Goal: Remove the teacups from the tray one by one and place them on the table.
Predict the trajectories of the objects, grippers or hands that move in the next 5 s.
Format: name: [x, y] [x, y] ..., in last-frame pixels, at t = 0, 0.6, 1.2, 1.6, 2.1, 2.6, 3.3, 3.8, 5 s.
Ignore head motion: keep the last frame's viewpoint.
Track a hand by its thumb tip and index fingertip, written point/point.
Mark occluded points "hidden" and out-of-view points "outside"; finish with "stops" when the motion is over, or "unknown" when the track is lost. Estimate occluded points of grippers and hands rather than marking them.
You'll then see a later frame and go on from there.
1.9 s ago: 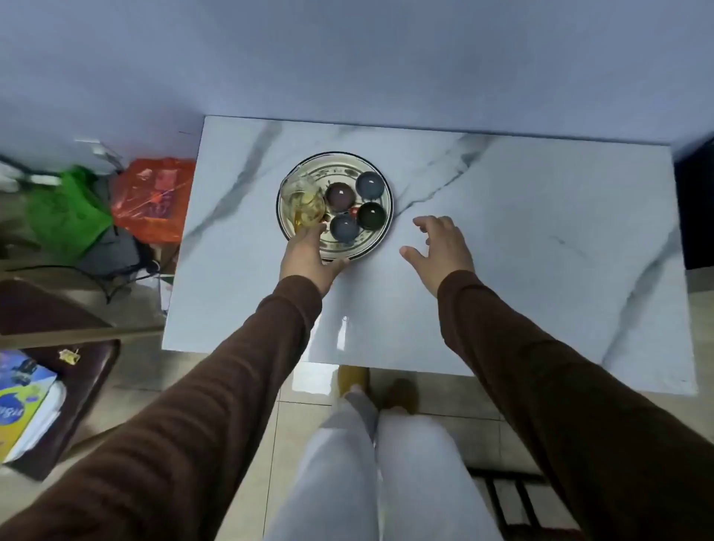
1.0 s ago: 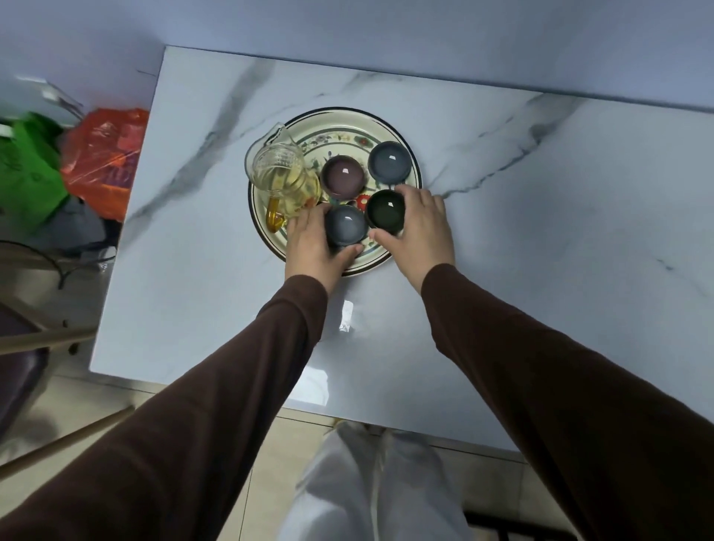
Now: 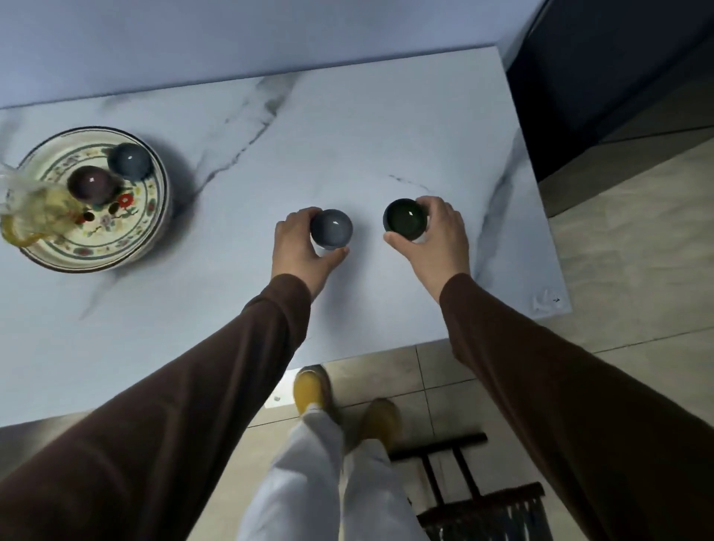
gray-blue teacup: [331, 229] [381, 199] [395, 189] stops
dark green teacup: [405, 220] [443, 187] [448, 175] stops
reddish-brown teacup: [91, 185] [91, 185] [91, 185] [91, 185] [91, 185] [91, 185] [93, 183] [95, 184] [388, 236]
blue teacup: [129, 162] [129, 162] [129, 162] [129, 162] [129, 162] [129, 162] [130, 162] [155, 153] [451, 236]
left hand: [346, 248]/[324, 217] [389, 216]/[374, 187] [402, 203]/[387, 173] [374, 214]/[353, 181] [189, 238]/[160, 208] [125, 205]/[82, 210] [112, 180]/[72, 198] [113, 178]/[74, 196] [398, 255]/[382, 221]
right hand: [386, 234]/[414, 208] [427, 201]/[448, 178] [436, 189]/[454, 163] [418, 175]/[423, 150] [236, 201]/[244, 178] [141, 183]/[150, 153] [126, 180]/[118, 141] [135, 168]/[152, 135] [431, 245]/[458, 219]

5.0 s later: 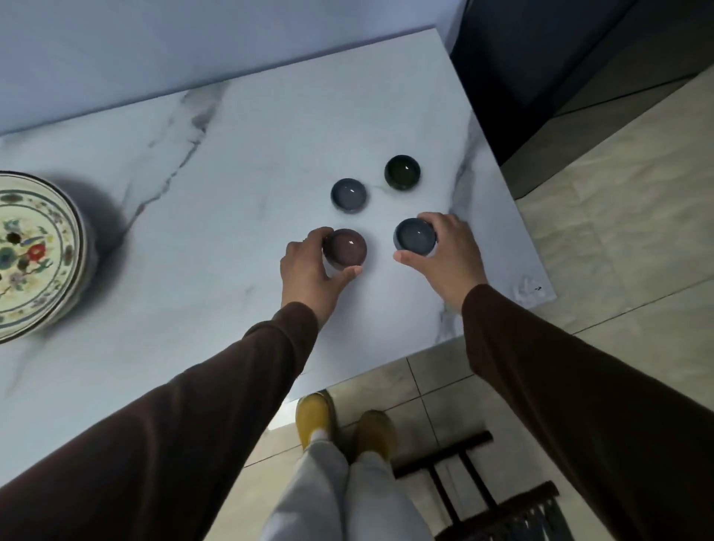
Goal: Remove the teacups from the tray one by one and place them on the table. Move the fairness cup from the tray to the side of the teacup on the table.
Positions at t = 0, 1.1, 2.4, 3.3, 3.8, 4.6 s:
reddish-brown teacup: [345, 249] [373, 247] stops
glass fairness cup with yellow handle: outside outside outside outside [219, 282] [422, 252]
left hand: [358, 268]/[335, 233] [378, 270]/[358, 226] outside outside [128, 337]/[136, 307] [357, 278]/[355, 249]
right hand: [394, 252]/[419, 218] [410, 241]/[423, 201] outside outside [193, 348]/[189, 363] [456, 285]/[445, 304]

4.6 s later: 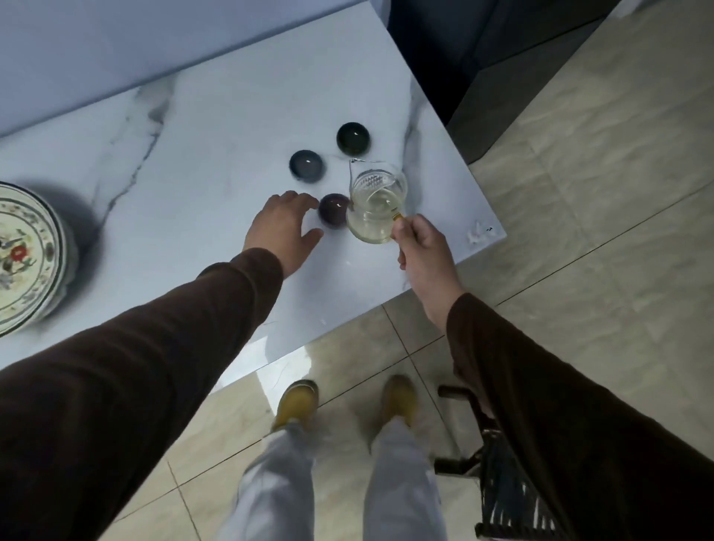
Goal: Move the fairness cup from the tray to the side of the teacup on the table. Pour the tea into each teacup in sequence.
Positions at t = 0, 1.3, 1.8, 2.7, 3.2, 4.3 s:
glass fairness cup with yellow handle: [376, 203] [363, 111] [350, 127] [347, 129] [343, 128] [340, 124]
left hand: [318, 231]/[314, 206] [317, 180]/[288, 147] [316, 182]/[292, 146] [316, 179]/[299, 152] stops
right hand: [401, 219]/[396, 240] [376, 85]/[376, 99] [348, 102]/[351, 105] [331, 108]/[339, 108] [321, 110]/[335, 108] [322, 107]/[335, 104]

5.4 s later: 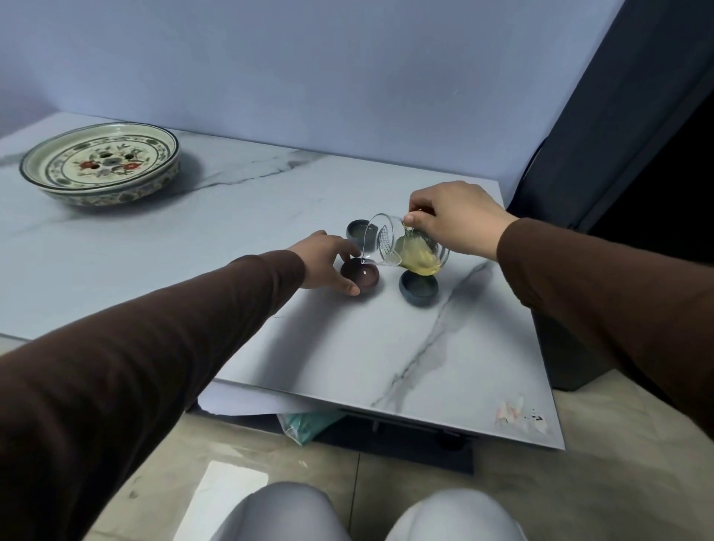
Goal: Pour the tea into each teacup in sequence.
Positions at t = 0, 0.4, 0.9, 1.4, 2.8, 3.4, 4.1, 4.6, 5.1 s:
glass fairness cup with yellow handle: [408, 243] [399, 242] [398, 238] [399, 234] [484, 215] [473, 213] [459, 204] [461, 200] [463, 199]
left hand: [358, 290]/[361, 254] [358, 289]/[362, 259] [358, 288]/[362, 259] [358, 289]/[361, 258] [412, 241]/[409, 209] [423, 247]/[420, 224] stops
right hand: [406, 212]/[416, 222] [392, 213]/[409, 219] [392, 206]/[411, 211] [393, 205]/[409, 207] [502, 182]/[500, 200] [476, 185]/[485, 192] [460, 177]/[468, 182] [462, 173]/[472, 176] [464, 172]/[472, 177]

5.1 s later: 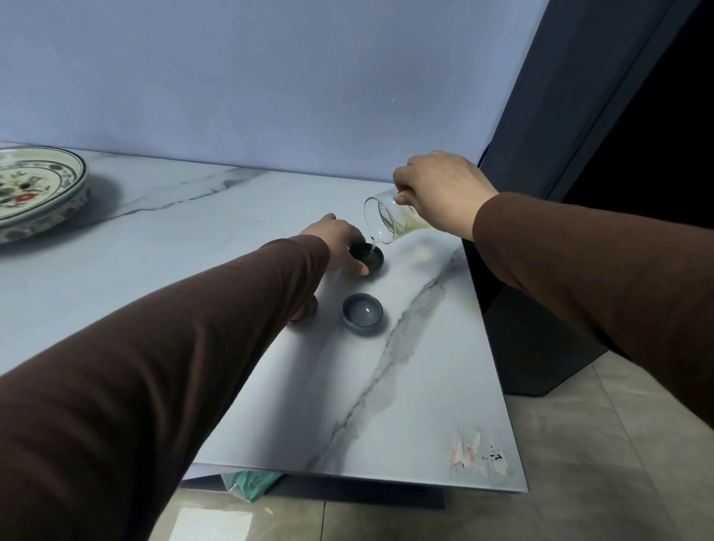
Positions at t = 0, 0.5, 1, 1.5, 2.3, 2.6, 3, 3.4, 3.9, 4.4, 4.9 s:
glass fairness cup with yellow handle: [399, 215] [427, 246] [428, 276] [403, 283] [397, 280] [395, 279] [393, 278] [389, 275] [385, 277] [392, 279] [384, 276]
left hand: [367, 269]/[363, 245] [362, 264]/[356, 226] [363, 324]/[357, 281] [359, 327]/[358, 294] stops
right hand: [397, 186]/[407, 191] [441, 213]/[442, 229] [433, 240]/[440, 251] [405, 248]/[417, 252] [393, 251]/[409, 253] [392, 249]/[406, 251] [391, 247]/[405, 249] [387, 250]/[401, 247] [382, 251]/[395, 249] [394, 252]/[408, 250] [392, 261]/[395, 263]

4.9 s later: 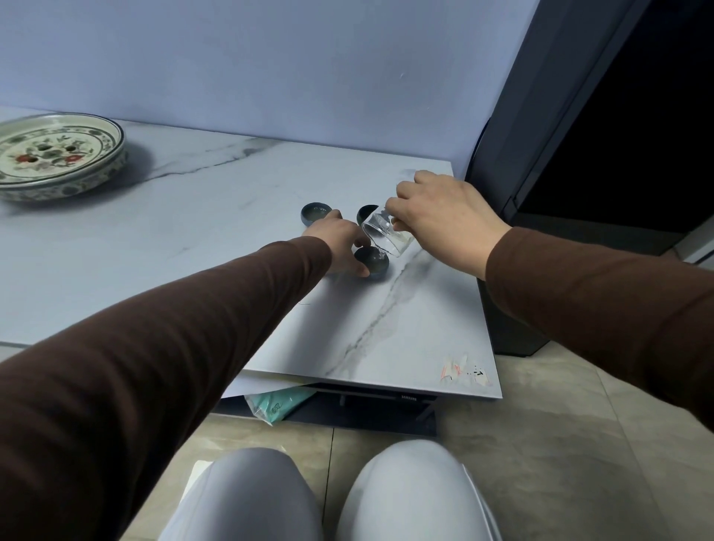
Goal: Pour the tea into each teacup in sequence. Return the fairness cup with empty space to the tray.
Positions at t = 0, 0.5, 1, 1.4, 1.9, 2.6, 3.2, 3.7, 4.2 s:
glass fairness cup with yellow handle: [392, 221] [391, 216] [391, 216] [393, 219] [410, 231] [319, 201] [144, 140] outside outside
left hand: [370, 272]/[369, 244] [370, 270]/[363, 243] [371, 270]/[360, 242] [369, 270]/[358, 241] [370, 271]/[366, 241] [275, 208]/[276, 193] [97, 189]/[101, 174] outside outside
right hand: [399, 207]/[401, 211] [392, 217]/[390, 220] [395, 218]/[393, 223] [395, 217]/[394, 218] [422, 204]/[428, 216] [353, 179]/[347, 199] [190, 136]/[178, 149] [36, 70]/[28, 84] [27, 100]/[18, 110]

